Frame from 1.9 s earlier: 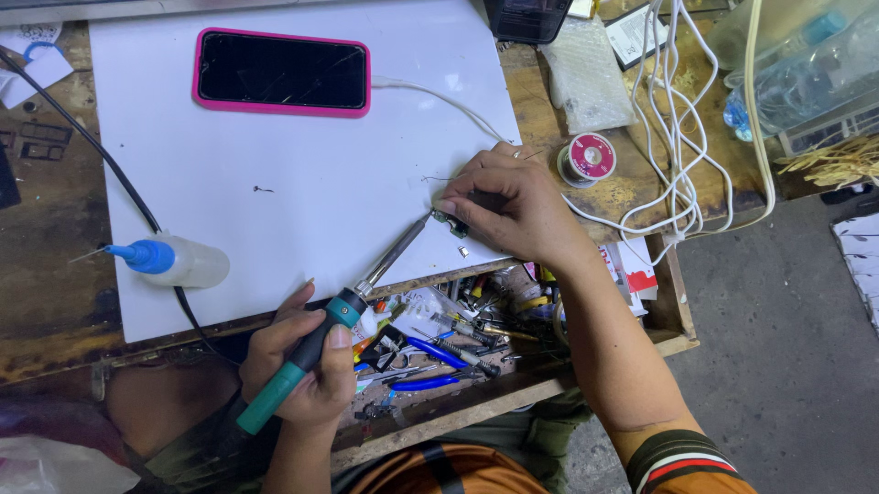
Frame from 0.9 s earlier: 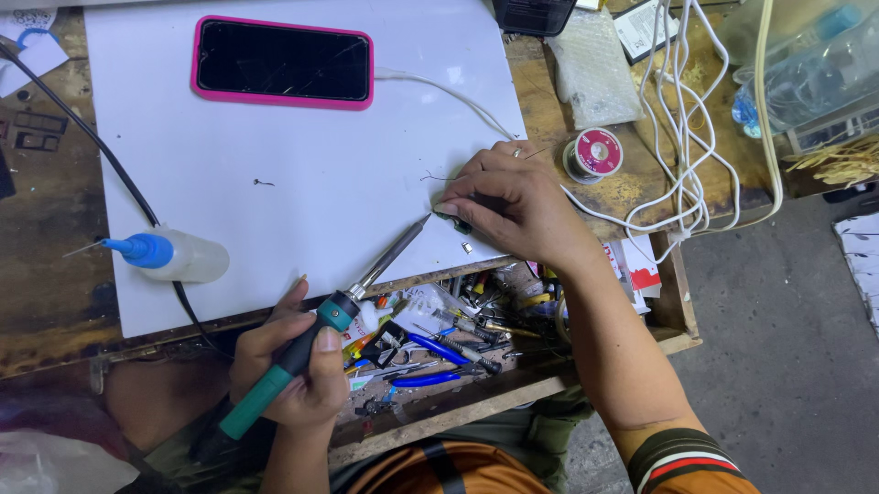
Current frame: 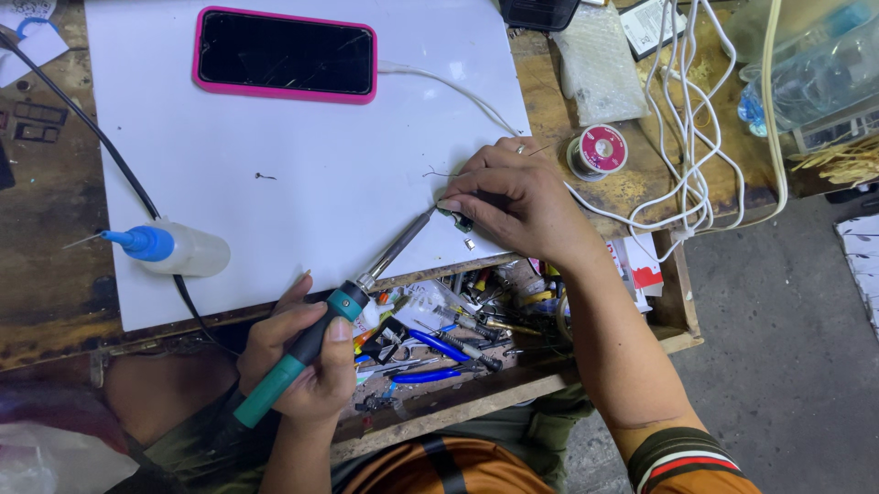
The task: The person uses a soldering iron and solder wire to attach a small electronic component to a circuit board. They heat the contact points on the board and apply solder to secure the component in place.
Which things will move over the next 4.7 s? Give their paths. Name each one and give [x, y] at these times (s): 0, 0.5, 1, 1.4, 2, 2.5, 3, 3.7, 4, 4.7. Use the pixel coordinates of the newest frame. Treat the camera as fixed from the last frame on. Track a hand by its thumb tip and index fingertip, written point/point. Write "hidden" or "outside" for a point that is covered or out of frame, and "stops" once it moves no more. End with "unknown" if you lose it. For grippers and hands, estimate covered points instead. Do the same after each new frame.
thin solder wire: [449, 174] [464, 154] [494, 133] [503, 131] [492, 140] [492, 144] [492, 160] [464, 181] [455, 192] [450, 195]
right hand: [454, 207]/[449, 195] [465, 182]/[463, 172] [484, 161]/[486, 149] [507, 149]/[512, 120] [500, 154]/[497, 135] [504, 150]/[502, 150] [499, 159]/[496, 163] [475, 184]/[480, 179] [465, 201]/[468, 189] [456, 199]/[463, 187]

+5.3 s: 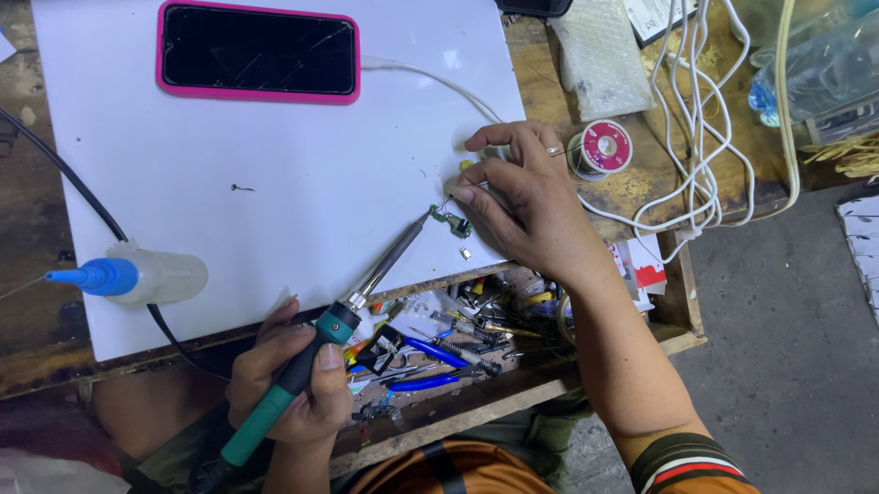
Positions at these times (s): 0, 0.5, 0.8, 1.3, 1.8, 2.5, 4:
left hand: [319, 346]/[299, 336] [322, 345]/[300, 336] [319, 346]/[300, 336] [320, 344]/[299, 337] [319, 346]/[299, 336] [321, 345]/[301, 336] [355, 351]/[327, 326]

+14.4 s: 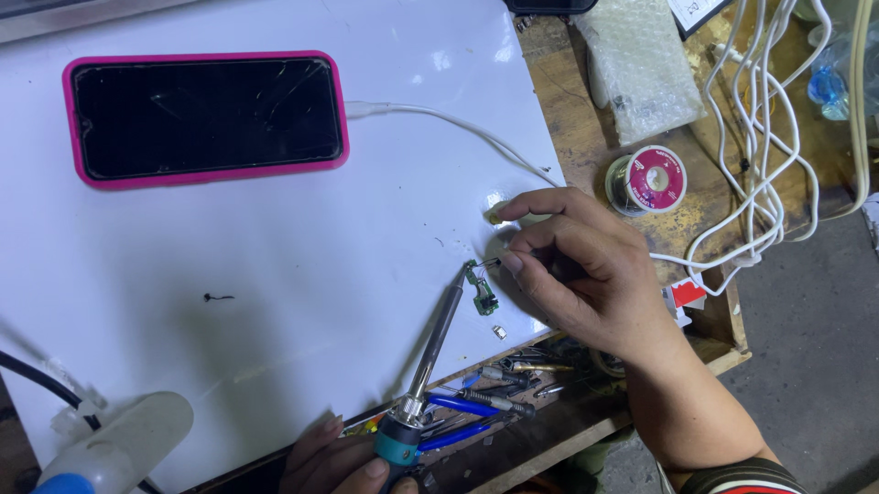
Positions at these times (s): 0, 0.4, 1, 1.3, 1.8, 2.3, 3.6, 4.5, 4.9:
soldering iron with teal and black handle: hidden [397, 444] [395, 441] [393, 442] [385, 442] [380, 438] [385, 419] [387, 413] [387, 421]
thin solder wire: [501, 257] [501, 257] [500, 256] [500, 256] [501, 255] [503, 265] [506, 264] [513, 261] [582, 304]
right hand: [514, 260]/[523, 252] [516, 262]/[519, 258] [513, 260]/[521, 255] [510, 259]/[519, 254] [511, 258]/[519, 255] [517, 272]/[521, 261] [521, 272]/[520, 264] [521, 273]/[521, 247] [610, 323]/[683, 278]

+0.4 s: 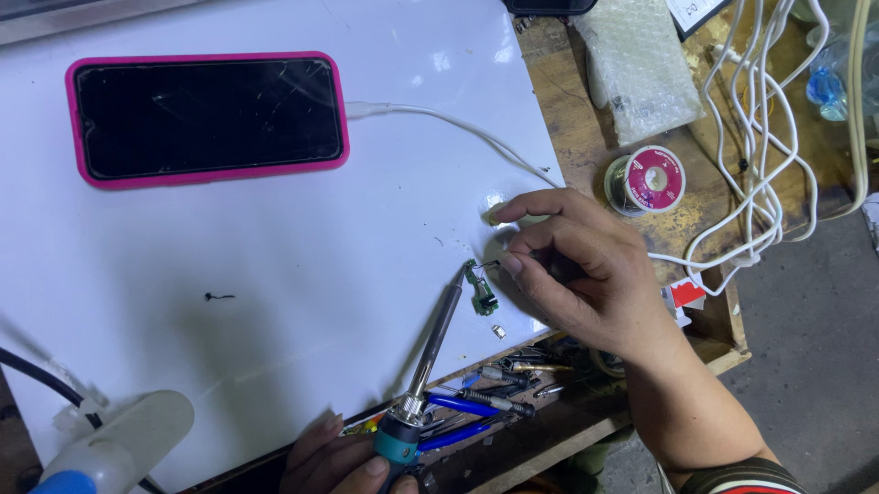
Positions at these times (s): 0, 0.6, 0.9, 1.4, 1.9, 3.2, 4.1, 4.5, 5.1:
soldering iron with teal and black handle: [397, 443] [395, 441] [392, 442] [384, 442] [380, 437] [385, 418] [387, 412] [387, 420] [408, 416]
thin solder wire: [501, 257] [500, 256] [500, 255] [501, 255] [503, 264] [506, 263] [513, 261] [582, 303] [576, 240]
left hand: [403, 470]/[376, 455] [404, 469]/[371, 454] [398, 468]/[370, 456] [397, 465]/[362, 448] [399, 449]/[367, 434] [396, 440]/[367, 439] [400, 437]/[366, 438] [406, 440]/[375, 439] [424, 431]/[384, 427]
right hand: [516, 261]/[519, 257] [513, 259]/[521, 254] [510, 258]/[519, 253] [511, 257]/[519, 255] [517, 271]/[521, 260] [522, 272]/[520, 263] [521, 272]/[521, 247] [610, 322]/[683, 277] [627, 283]/[646, 252]

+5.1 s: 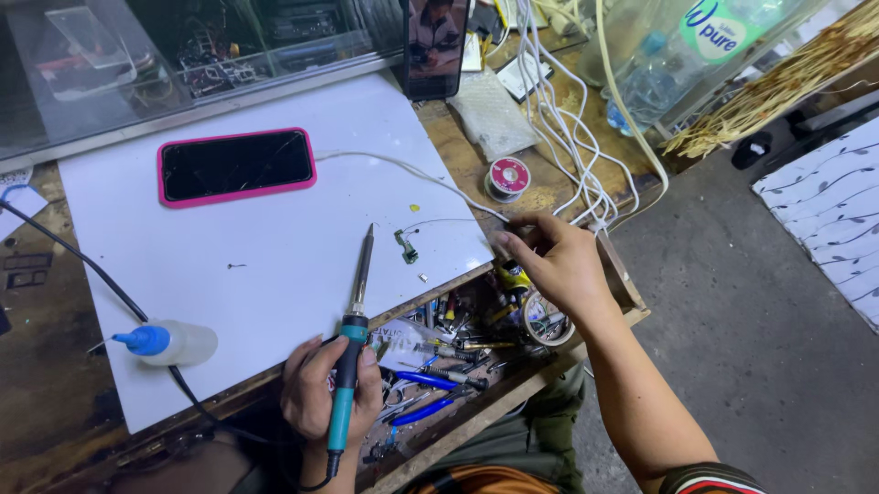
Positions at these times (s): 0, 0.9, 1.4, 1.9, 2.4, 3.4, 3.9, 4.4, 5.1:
soldering iron with teal and black handle: [354, 333] [349, 322] [344, 322] [342, 325] [325, 333] [384, 256] [334, 276] [340, 266] [348, 264]
thin solder wire: [464, 221] [462, 211] [456, 206] [442, 223] [439, 239] [434, 228] [448, 228] [443, 238] [452, 217]
left hand: [368, 346]/[338, 341] [367, 336]/[338, 329] [366, 336]/[336, 328] [359, 340]/[332, 333] [347, 351]/[325, 342] [415, 272]/[406, 251] [371, 307]/[357, 277] [368, 289]/[362, 264] [376, 285]/[373, 262]
right hand: [503, 240]/[517, 223] [493, 225]/[493, 207] [488, 229]/[490, 216] [472, 270]/[450, 251] [448, 282]/[446, 269] [421, 274]/[422, 258] [481, 238]/[471, 207] [478, 244]/[457, 219] [449, 205]/[443, 187]

